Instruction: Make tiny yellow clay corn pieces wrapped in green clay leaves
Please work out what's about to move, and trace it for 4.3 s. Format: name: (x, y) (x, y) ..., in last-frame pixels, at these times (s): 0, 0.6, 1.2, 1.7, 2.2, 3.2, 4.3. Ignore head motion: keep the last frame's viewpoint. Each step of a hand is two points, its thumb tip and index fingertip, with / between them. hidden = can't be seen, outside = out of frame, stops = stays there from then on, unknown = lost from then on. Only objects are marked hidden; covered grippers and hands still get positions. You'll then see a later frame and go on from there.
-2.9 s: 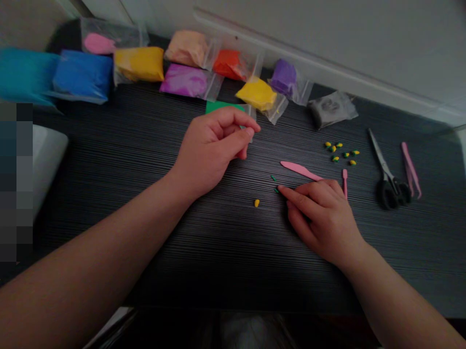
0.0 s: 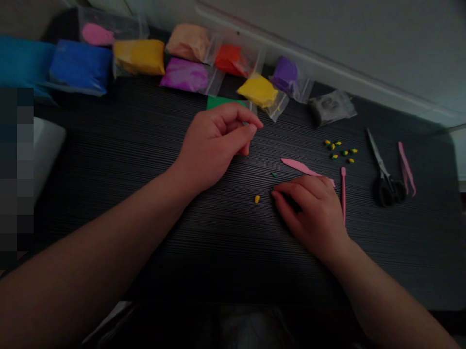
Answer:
right hand: (279, 197)/(275, 193) (282, 207)/(277, 193) stops

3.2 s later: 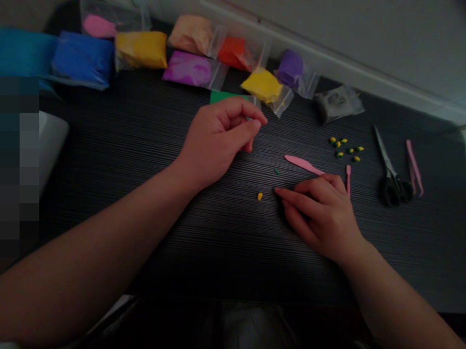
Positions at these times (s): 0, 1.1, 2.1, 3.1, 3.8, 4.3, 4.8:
left hand: (260, 124)/(269, 123) (259, 125)/(268, 124) (280, 151)/(284, 140) (300, 218)/(294, 203) (297, 207)/(295, 200) (299, 211)/(298, 200) (296, 208)/(299, 203)
right hand: (288, 207)/(278, 194) (287, 206)/(277, 192) (312, 193)/(306, 191) (313, 219)/(301, 210) (311, 216)/(299, 205) (311, 213)/(301, 208) (309, 214)/(303, 207)

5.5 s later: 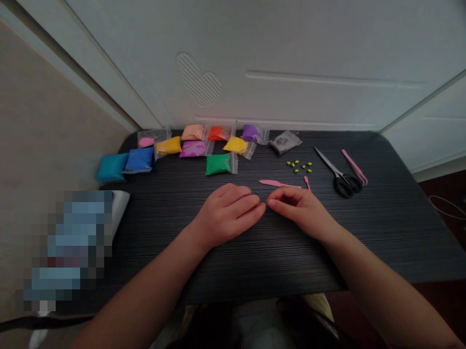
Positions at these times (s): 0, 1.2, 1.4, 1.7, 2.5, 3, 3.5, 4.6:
yellow clay corn piece: hidden (252, 197) (262, 174) (290, 99) hidden hidden hidden hidden
small green clay leaf: (267, 201) (280, 178) (283, 172) hidden hidden (323, 77) (316, 89) hidden
left hand: (253, 213)/(263, 213) (253, 201)/(256, 198) (263, 181)/(266, 176) (291, 124)/(295, 92) unknown
right hand: (269, 205)/(268, 207) (275, 193)/(273, 194) (288, 174)/(284, 178) unknown

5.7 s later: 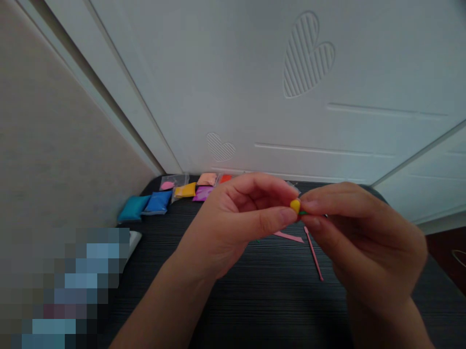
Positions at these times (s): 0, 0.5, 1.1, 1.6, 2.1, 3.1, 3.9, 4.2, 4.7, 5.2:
small green clay leaf: (302, 213) (301, 213) (306, 209) (304, 204) (303, 202) (300, 196) (301, 197) (303, 203) (296, 216) hidden
left hand: (294, 218)/(296, 197) (295, 217)/(294, 196) (297, 218)/(297, 196) (294, 214)/(298, 195) (292, 211)/(297, 194) (293, 207)/(296, 191) (292, 207)/(299, 192) (293, 210)/(299, 191) (289, 210)/(293, 189) (291, 217)/(294, 194)
right hand: (307, 224)/(307, 211) (308, 222)/(306, 214) (308, 220)/(320, 211) (309, 218)/(311, 210) (307, 216)/(310, 206) (298, 217)/(304, 204) (300, 215)/(305, 203) (303, 215)/(312, 199) (302, 224)/(306, 210) (306, 223)/(307, 204)

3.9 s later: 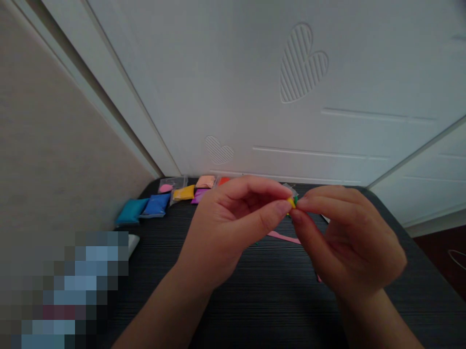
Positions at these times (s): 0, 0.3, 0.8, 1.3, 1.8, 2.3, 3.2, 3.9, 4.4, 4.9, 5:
yellow clay corn piece: (291, 203) (293, 204) (291, 212) (292, 214) (290, 213) (291, 211) (313, 214) (314, 213) (315, 213) (308, 214) (301, 214)
small green clay leaf: (296, 200) (297, 206) (291, 218) hidden hidden hidden (310, 222) (309, 220) (310, 221) (304, 223) (297, 222)
left hand: (287, 210)/(294, 195) (289, 213)/(293, 195) (284, 213)/(288, 193) (286, 219)/(289, 197) (285, 216)/(287, 196) (282, 211)/(288, 193) (293, 231)/(304, 221) (300, 234)/(303, 224) (296, 235)/(307, 229) (284, 215)/(296, 203) (287, 212)/(298, 207)
right hand: (295, 218)/(300, 206) (298, 218)/(305, 202) (297, 226)/(300, 213) (301, 225)/(301, 207) (297, 228)/(298, 214) (300, 226)/(301, 211) (309, 234)/(322, 215) (309, 232)/(319, 216) (305, 233)/(317, 219) (306, 231)/(311, 214) (301, 231)/(308, 216)

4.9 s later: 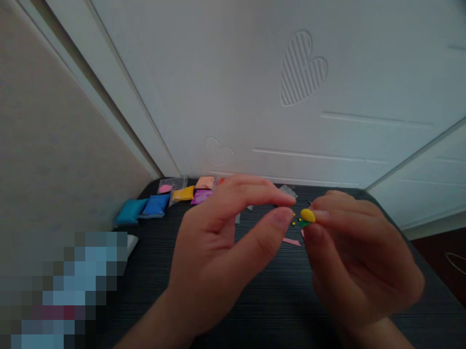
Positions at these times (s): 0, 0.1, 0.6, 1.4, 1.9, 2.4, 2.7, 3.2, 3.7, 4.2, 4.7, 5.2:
yellow clay corn piece: (308, 215) (301, 215) (292, 213) (290, 215) (284, 217) (285, 215) (279, 212) (249, 232) (252, 252) stops
small green clay leaf: (304, 224) (297, 223) (295, 222) (290, 220) (287, 221) (284, 222) hidden hidden hidden hidden hidden hidden
small green clay leaf: hidden hidden hidden hidden hidden hidden hidden (256, 236) (255, 245) (265, 238) (268, 240) (276, 240)
left hand: (284, 217)/(296, 204) (287, 214)/(298, 208) (286, 218)/(293, 209) (286, 222)/(296, 211) (277, 224)/(289, 214) (275, 220)/(285, 203) (272, 217)/(279, 202) (252, 232)/(254, 226) (251, 252)/(255, 247) stops
right hand: (306, 232)/(310, 215) (301, 232)/(307, 217) (296, 225)/(299, 213) (297, 226)/(299, 214) (293, 228)/(295, 217) (290, 229)/(291, 216) (286, 227)/(285, 212) (266, 244)/(260, 239) (262, 248)/(257, 247) (273, 244)/(267, 235) (274, 242)/(273, 238) (278, 237)/(279, 238)

